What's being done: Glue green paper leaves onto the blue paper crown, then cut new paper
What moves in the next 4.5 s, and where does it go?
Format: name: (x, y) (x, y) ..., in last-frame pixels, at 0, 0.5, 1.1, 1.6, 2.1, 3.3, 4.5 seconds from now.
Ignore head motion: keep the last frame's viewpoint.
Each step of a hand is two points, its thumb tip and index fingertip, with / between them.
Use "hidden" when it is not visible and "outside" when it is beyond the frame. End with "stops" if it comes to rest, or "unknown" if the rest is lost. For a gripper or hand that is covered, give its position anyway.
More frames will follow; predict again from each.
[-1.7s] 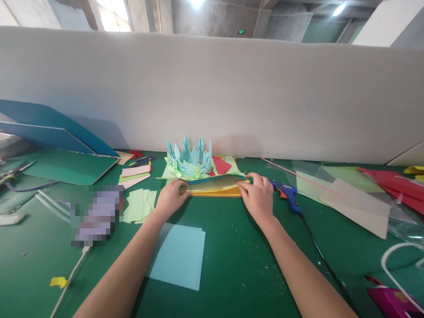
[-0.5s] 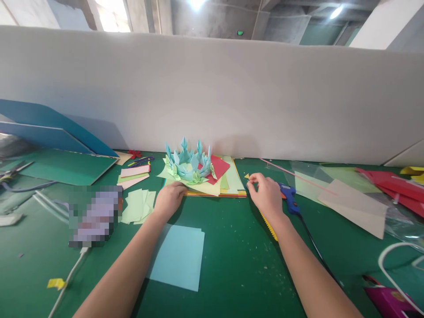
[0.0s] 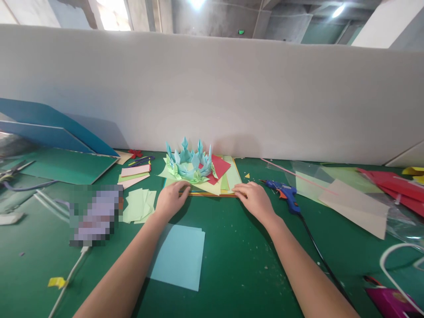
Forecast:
left hand: (187, 188)/(190, 188) (198, 194)/(202, 193) (203, 196)/(209, 195) (204, 198)/(208, 199) (207, 203)/(209, 197) (201, 196)/(205, 197) (200, 195)/(200, 197)
right hand: (236, 192)/(231, 193) (233, 193)/(228, 196) (230, 196)/(230, 201) (230, 198)/(228, 202) (233, 193)/(234, 199) (222, 202)/(221, 202) (214, 184)/(211, 188)

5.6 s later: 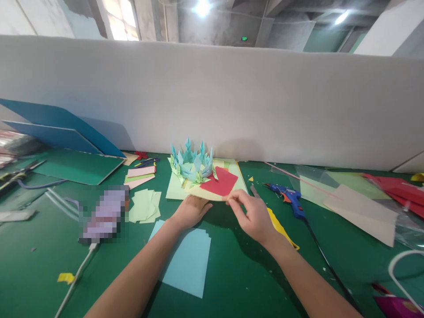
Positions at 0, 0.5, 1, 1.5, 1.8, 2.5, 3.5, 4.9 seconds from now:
pale yellow paper sheet: (208, 193) (210, 213) (195, 247) (204, 240) (209, 242) (215, 247) (226, 271) (229, 276)
left hand: (212, 204)/(216, 197) (200, 184)/(201, 188) (192, 217)/(191, 199) (192, 225)/(197, 219) (183, 217)/(203, 228) (203, 237)/(197, 229) (213, 260)/(212, 242) (212, 263)/(215, 252)
right hand: (232, 200)/(229, 205) (256, 234)/(249, 235) (231, 256)/(229, 244) (227, 230)/(231, 235) (229, 230)/(233, 232) (226, 204)/(220, 203) (227, 191)/(220, 187) (220, 200)/(217, 190)

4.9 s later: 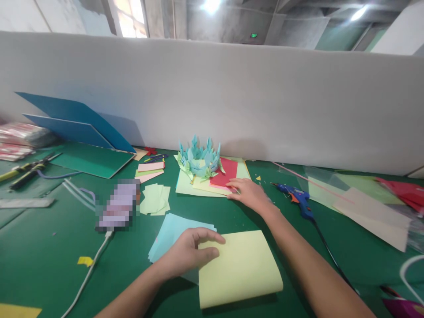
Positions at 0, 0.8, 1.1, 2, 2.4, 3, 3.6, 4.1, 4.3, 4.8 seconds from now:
pale yellow paper sheet: (239, 268) (240, 271) (239, 270) (216, 217) (218, 228) (218, 230) (218, 231) (217, 230) (216, 231) (215, 234)
left hand: (223, 254)/(224, 245) (221, 255)/(224, 247) (222, 255)/(224, 245) (212, 223)/(202, 211) (219, 225)/(215, 224) (219, 229)/(215, 228) (217, 230)/(214, 228) (219, 233)/(215, 228) (215, 232)/(206, 210) (209, 237)/(216, 220)
right hand: (228, 196)/(225, 187) (227, 192)/(225, 188) (230, 185)/(227, 190) (230, 220)/(227, 206) (216, 233)/(213, 224) (215, 233)/(210, 227) (215, 234)/(211, 227) (216, 229)/(214, 225) (223, 221)/(222, 224) (228, 215)/(230, 225)

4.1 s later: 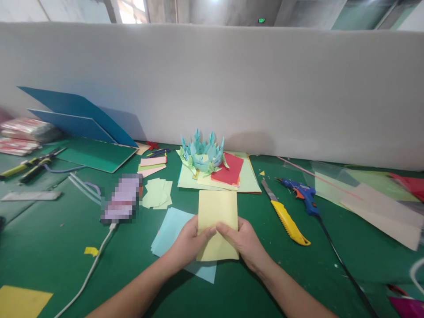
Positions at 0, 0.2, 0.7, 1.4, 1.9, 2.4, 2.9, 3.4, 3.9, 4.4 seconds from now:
pale yellow paper sheet: (218, 224) (217, 225) (216, 228) (203, 222) (204, 223) (205, 223) (206, 222) (195, 206) (185, 199) (185, 199)
yellow utility knife: (284, 214) (284, 214) (284, 214) (284, 214) (284, 214) (284, 214) (284, 214) (283, 208) (244, 237) (248, 230)
left hand: (219, 227)/(216, 222) (216, 227)/(207, 205) (210, 231)/(217, 214) (197, 225)/(206, 215) (195, 226)/(204, 215) (195, 226)/(204, 215) (196, 225)/(204, 216) (192, 207)/(192, 198) (182, 197)/(179, 190) (181, 198)/(178, 190)
right hand: (216, 223)/(215, 219) (224, 216)/(223, 218) (229, 210)/(231, 220) (219, 218)/(216, 222) (219, 241)/(211, 221) (219, 214)/(212, 201) (254, 205)/(244, 195) (279, 209)/(279, 193) (249, 235)/(231, 225) (252, 229)/(236, 218)

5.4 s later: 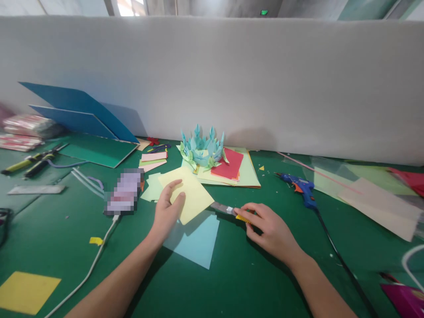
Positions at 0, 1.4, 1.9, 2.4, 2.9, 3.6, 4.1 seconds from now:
pale yellow paper sheet: (187, 194) (190, 214) (190, 214) (190, 214) (191, 215) (190, 215) (191, 223)
yellow utility knife: (244, 218) (239, 219) (242, 214) (232, 205) (215, 195) (247, 201) (263, 198)
left hand: (184, 194)/(182, 182) (210, 221)/(212, 204) (211, 221)/(211, 204) (211, 222)/(207, 201) (211, 222)/(207, 200) (210, 221)/(210, 203) (200, 209)/(202, 210)
right hand: (249, 220)/(234, 210) (238, 224)/(227, 218) (241, 218)/(229, 215) (228, 209)/(217, 206) (210, 199)/(203, 197) (249, 203)/(240, 195) (225, 210)/(219, 202)

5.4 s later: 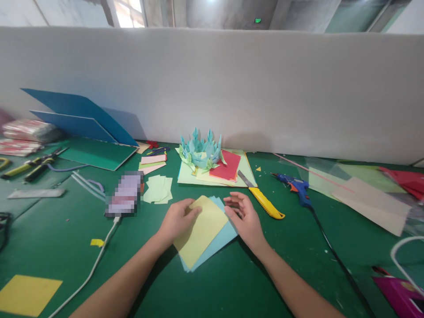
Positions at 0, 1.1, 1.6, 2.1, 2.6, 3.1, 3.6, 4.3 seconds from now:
pale yellow paper sheet: (200, 230) (210, 230) (215, 229) (219, 229) (215, 221) (209, 222) (214, 226) (214, 225)
light blue paper sheets: (219, 237) (229, 245) (237, 247) (241, 258) stops
left hand: (199, 206)/(198, 212) (207, 206)/(204, 206) (205, 211)/(205, 214) (202, 208)/(202, 202) (203, 201)/(193, 202) (204, 201)/(199, 198) (211, 212)/(199, 202) (210, 218)/(210, 214)
right hand: (227, 207)/(230, 196) (223, 208)/(222, 197) (228, 204)/(231, 212) (233, 201)/(227, 203) (232, 210)/(219, 201) (213, 228)/(203, 213) (210, 215)/(211, 213) (213, 212)/(213, 213)

